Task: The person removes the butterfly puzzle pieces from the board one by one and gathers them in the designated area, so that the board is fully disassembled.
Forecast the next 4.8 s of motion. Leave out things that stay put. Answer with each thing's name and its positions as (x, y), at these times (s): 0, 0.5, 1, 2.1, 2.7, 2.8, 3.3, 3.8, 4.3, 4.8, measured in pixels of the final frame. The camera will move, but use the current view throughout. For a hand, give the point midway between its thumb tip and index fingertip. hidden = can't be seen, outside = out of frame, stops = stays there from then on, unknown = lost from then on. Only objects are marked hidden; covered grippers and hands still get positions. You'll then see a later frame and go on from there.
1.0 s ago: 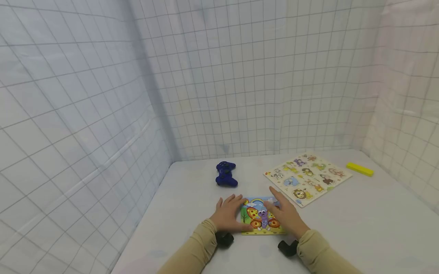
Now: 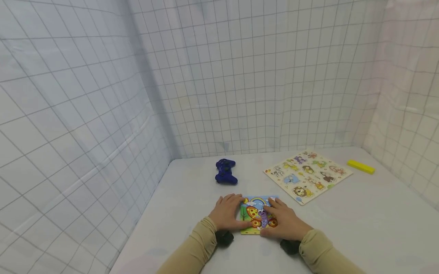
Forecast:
puzzle piece with yellow sun: (248, 202) (248, 202) (247, 202) (248, 202) (249, 202) (250, 202) (250, 202) (244, 200) (212, 203) (209, 204)
left hand: (242, 210) (241, 207) (240, 205) (241, 203) (242, 205) (242, 205) (243, 205) (235, 200) (209, 205) (204, 207)

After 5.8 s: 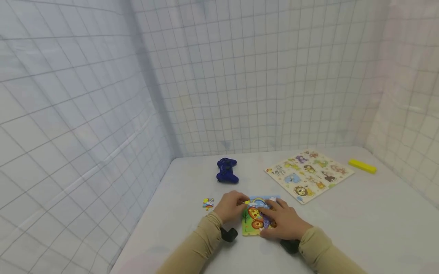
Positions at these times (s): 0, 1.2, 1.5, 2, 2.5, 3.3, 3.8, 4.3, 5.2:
puzzle piece with rainbow: (259, 202) (261, 202) (261, 202) (257, 200) (224, 200) stops
left hand: (241, 203) (248, 203) (248, 200) (244, 197) (211, 198) (209, 201) (211, 202) (219, 191) (263, 204)
right hand: (251, 219) (259, 214) (259, 214) (259, 213) (260, 214) (263, 214) (263, 214) (263, 214) (270, 207)

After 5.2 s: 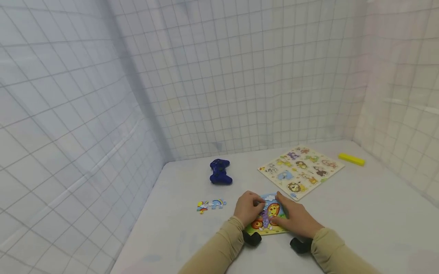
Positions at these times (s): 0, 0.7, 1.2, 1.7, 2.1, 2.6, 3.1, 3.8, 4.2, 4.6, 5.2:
puzzle piece with cloud and wing tip: (270, 200) (271, 200) (271, 199) (259, 195) (229, 200) (233, 202) (233, 202) (235, 204) hidden hidden hidden
left hand: (257, 204) (260, 205) (261, 204) (248, 197) (220, 200) (223, 204) (223, 204) (235, 210) (243, 222) stops
right hand: (265, 205) (266, 205) (267, 205) (266, 206) (267, 206) (268, 206) (268, 206) (268, 206) (256, 219) (253, 224) (252, 226)

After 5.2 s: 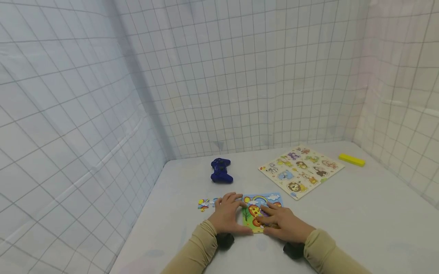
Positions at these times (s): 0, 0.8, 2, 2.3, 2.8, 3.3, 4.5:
puzzle piece with tree and yellow wing: (251, 212) (251, 212) (251, 211) (251, 210) (252, 209) (234, 205) (202, 215)
left hand: (243, 218) (243, 218) (242, 212) (242, 211) (241, 208) (222, 206) (192, 214)

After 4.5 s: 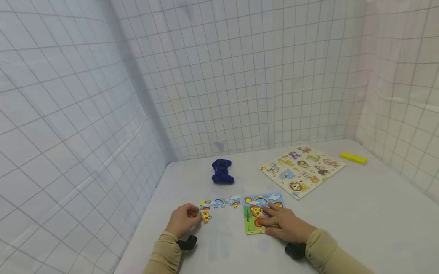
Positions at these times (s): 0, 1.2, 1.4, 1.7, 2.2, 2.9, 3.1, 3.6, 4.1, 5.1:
puzzle piece with purple butterfly face: hidden hidden (267, 212) (266, 212) (267, 212) (267, 211) (264, 210) (220, 215) (221, 219) (221, 219)
left hand: (194, 216) (252, 209) (253, 210) (252, 209) (253, 206) (254, 204) (251, 203) (209, 207) (210, 214) (223, 205)
right hand: (254, 226) (256, 223) (261, 211) (265, 217) stops

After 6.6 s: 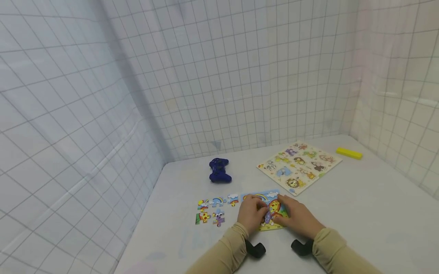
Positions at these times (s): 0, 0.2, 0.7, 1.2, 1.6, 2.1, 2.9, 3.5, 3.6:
puzzle piece with spotted yellow wing: (276, 209) (276, 209) (276, 207) (273, 206) (234, 207) (234, 212) hidden hidden hidden
left hand: (261, 208) (261, 207) (262, 203) (258, 202) (224, 206) (222, 211) (244, 222) stops
right hand: (268, 206) (268, 206) (268, 206) (269, 205) (269, 205) (269, 206) (267, 207) (257, 223) (257, 223)

